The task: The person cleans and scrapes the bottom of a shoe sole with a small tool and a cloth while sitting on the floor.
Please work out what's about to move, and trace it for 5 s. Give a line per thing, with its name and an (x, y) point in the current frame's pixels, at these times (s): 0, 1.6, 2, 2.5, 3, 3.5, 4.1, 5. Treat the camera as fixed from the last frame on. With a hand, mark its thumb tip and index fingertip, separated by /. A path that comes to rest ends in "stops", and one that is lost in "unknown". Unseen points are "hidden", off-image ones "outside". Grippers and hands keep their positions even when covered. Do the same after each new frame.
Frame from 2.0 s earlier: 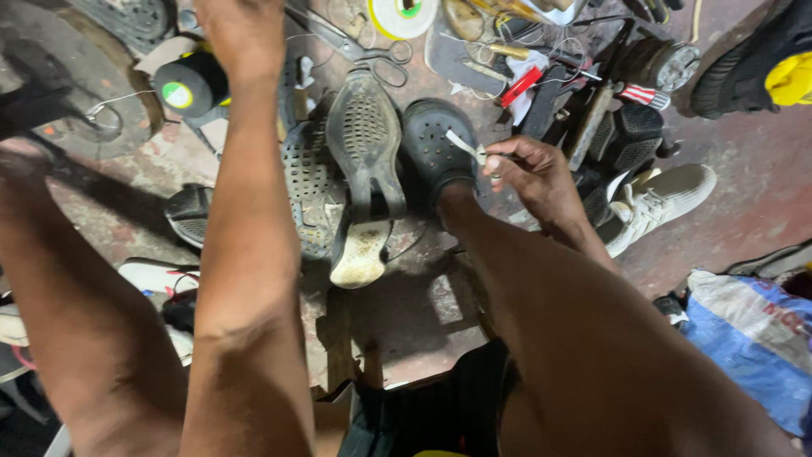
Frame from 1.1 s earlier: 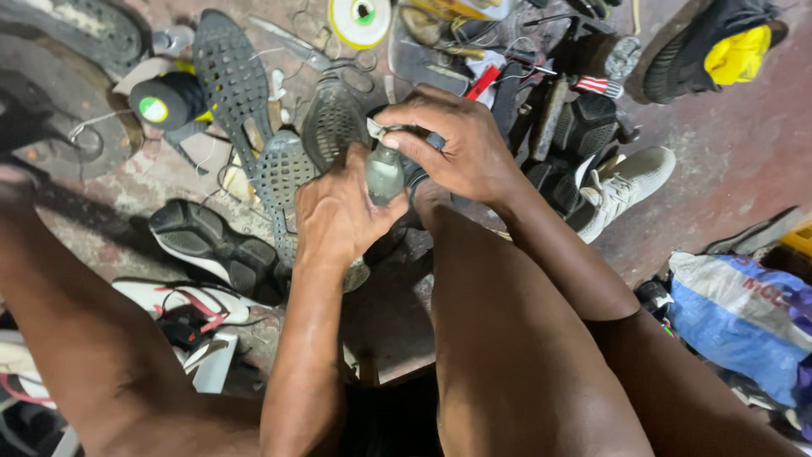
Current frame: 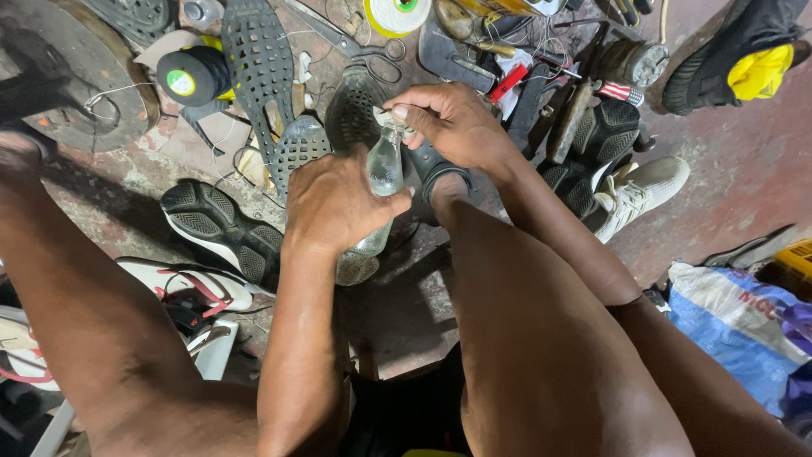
gray perforated shoe sole: (354, 121) (354, 121) (391, 159) (345, 341) outside outside outside outside
small whitish cloth: (391, 122) (499, 82) (502, 117) (626, 185) outside outside outside outside
clear glass bottle: (379, 184) hidden hidden hidden (196, 282) stops
right hand: (399, 112)/(386, 108) (518, 79)/(503, 72) (520, 117)/(505, 110) (660, 190)/(636, 175) outside outside outside outside

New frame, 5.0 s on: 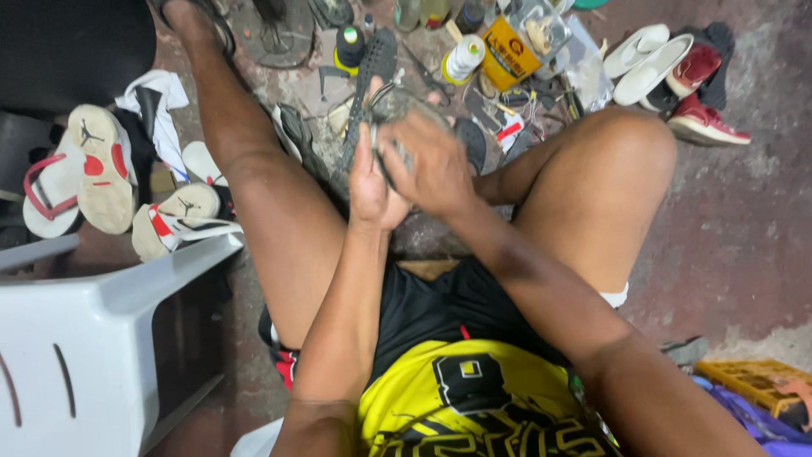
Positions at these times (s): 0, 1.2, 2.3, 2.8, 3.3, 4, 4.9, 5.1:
gray perforated shoe sole: (396, 112) (391, 127) (402, 153) (405, 153) (409, 155) (432, 101) (389, 95) (373, 106)
small whitish cloth: (376, 135) (385, 154) (401, 117) (403, 114) (450, 103) (459, 91) (421, 149) (408, 127)
left hand: (357, 125)/(380, 83) (355, 131)/(381, 98) (376, 129)/(399, 101) (376, 123)/(393, 92) (376, 124)/(393, 97) (418, 140)/(421, 114) (361, 120)/(423, 97) (344, 131)/(404, 108)
right hand: (385, 147)/(385, 134) (391, 150)/(393, 139) (401, 117)/(408, 103) (400, 115)/(405, 108) (443, 105)/(443, 100) (474, 71)/(479, 64) (414, 143)/(419, 136) (397, 134)/(403, 129)

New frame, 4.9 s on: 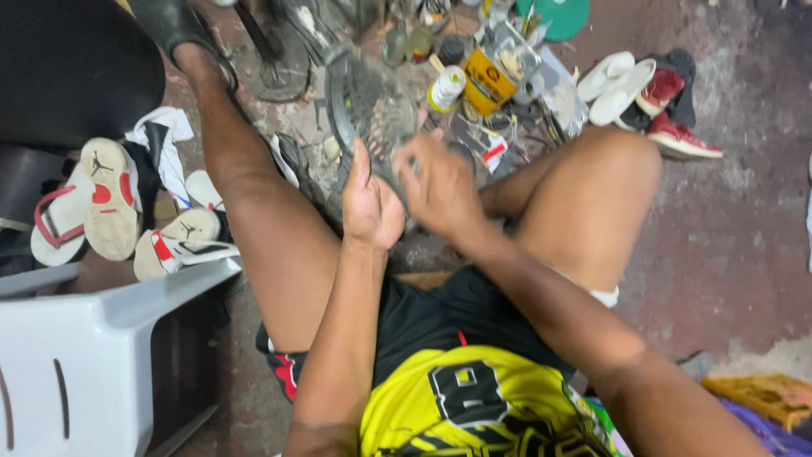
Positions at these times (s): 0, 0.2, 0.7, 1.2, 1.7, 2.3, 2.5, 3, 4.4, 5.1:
gray perforated shoe sole: (374, 114) (367, 127) (362, 124) (370, 120) (357, 133) (359, 140) (354, 135) (358, 141) (363, 157) (369, 159)
small whitish cloth: (409, 165) (397, 147) (377, 175) (366, 182) (381, 180) (389, 150) (383, 180) (384, 158) (378, 145) (382, 136)
left hand: (355, 141)/(409, 121) (341, 153)/(394, 132) (327, 150)/(383, 131) (338, 160)/(380, 145) (324, 157)/(372, 129) (332, 162)/(379, 139) (328, 160)/(374, 132) (329, 163)/(372, 137) (326, 162)/(369, 139) (335, 163)/(379, 140)
right hand: (402, 160)/(407, 154) (388, 154)/(393, 149) (377, 188)/(372, 174) (366, 171)/(361, 160) (386, 174)/(383, 160) (398, 158)/(396, 145) (393, 179)/(392, 169) (392, 158)/(395, 149) (382, 159)/(383, 146) (382, 140)/(388, 135)

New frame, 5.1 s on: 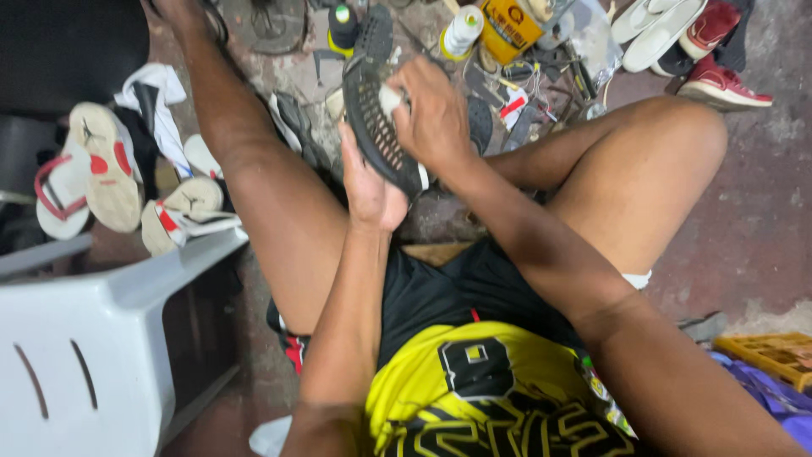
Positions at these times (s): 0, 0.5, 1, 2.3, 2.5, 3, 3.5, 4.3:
gray perforated shoe sole: (376, 124) (368, 126) (383, 134) (377, 146) (376, 148) (396, 157) (398, 167) (409, 167)
small whitish cloth: (391, 99) (399, 121) (399, 67) (406, 138) (410, 137) (409, 122) (414, 142) (432, 141)
left hand: (338, 128)/(386, 103) (326, 128)/(372, 97) (328, 131)/(392, 105) (332, 128)/(388, 109) (335, 130)/(396, 118) (348, 131)/(407, 126) (365, 133)/(404, 121) (385, 143)/(411, 136)
right hand: (390, 104)/(397, 98) (406, 129)/(407, 112) (417, 74)/(422, 66) (421, 152)/(406, 133) (419, 143)/(412, 121) (418, 129)/(416, 115) (415, 147)/(415, 125) (434, 150)/(426, 135)

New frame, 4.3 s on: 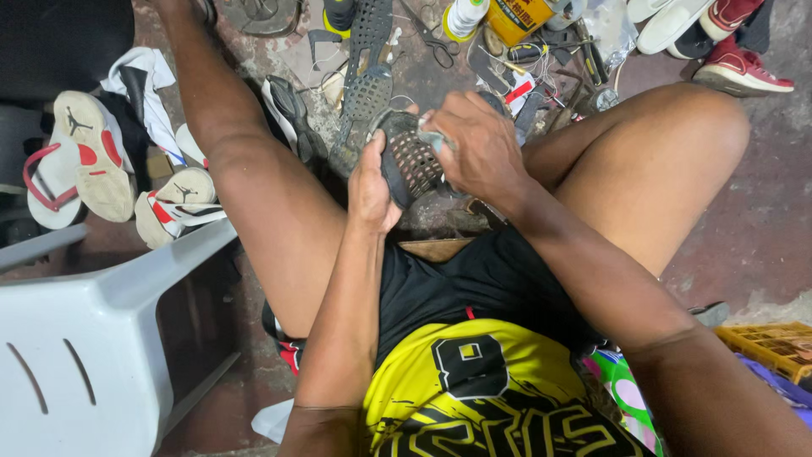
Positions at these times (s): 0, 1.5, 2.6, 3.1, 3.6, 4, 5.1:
gray perforated shoe sole: (409, 161) (407, 181) (398, 154) (401, 157) (401, 156) (394, 151) (392, 144)
small whitish cloth: (431, 136) (388, 137) (441, 129) (419, 124) (427, 139) (424, 130) (438, 131)
left hand: (383, 137)/(410, 129) (377, 148)/(399, 134) (380, 132)/(389, 124) (378, 135)/(393, 121) (368, 132)/(385, 124) (366, 135)/(382, 117) (359, 123)/(377, 88)
right hand: (434, 145)/(425, 129) (401, 142)/(396, 126) (427, 132)/(433, 120) (409, 127)/(412, 114) (414, 139)/(416, 129) (409, 134)/(411, 121) (427, 122)/(431, 114)

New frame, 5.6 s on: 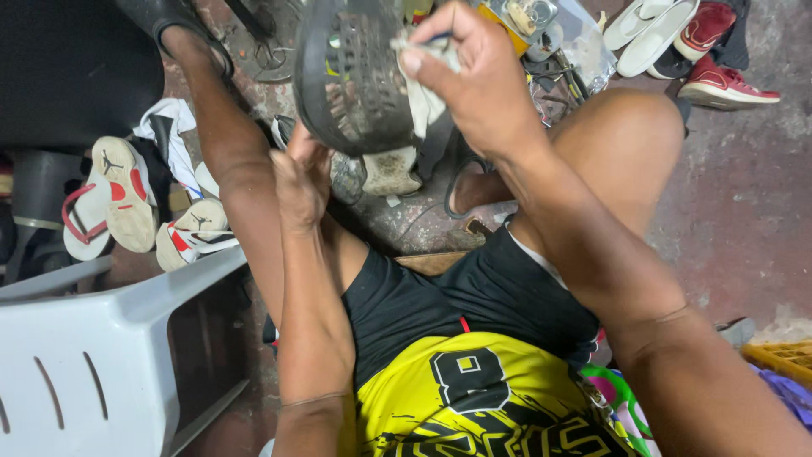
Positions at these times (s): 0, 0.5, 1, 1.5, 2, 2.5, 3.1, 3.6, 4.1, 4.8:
gray perforated shoe sole: (362, 83) (365, 69) (313, 93) (271, 76) (289, 82) (331, 85) (399, 146) (420, 116) stops
small whitish cloth: (425, 83) (392, 94) (365, 103) (369, 149) (377, 135) (431, 85) (633, 24) (596, 220) (581, 226) hidden
left hand: (294, 147)/(328, 88) (381, 108)/(399, 103) (334, 122)/(363, 129) (309, 119)/(342, 109) (307, 126)/(335, 106) (294, 109)/(337, 82) (378, 133)/(378, 140) (323, 148)/(312, 150) (275, 188)/(251, 199) (284, 194)/(249, 185)

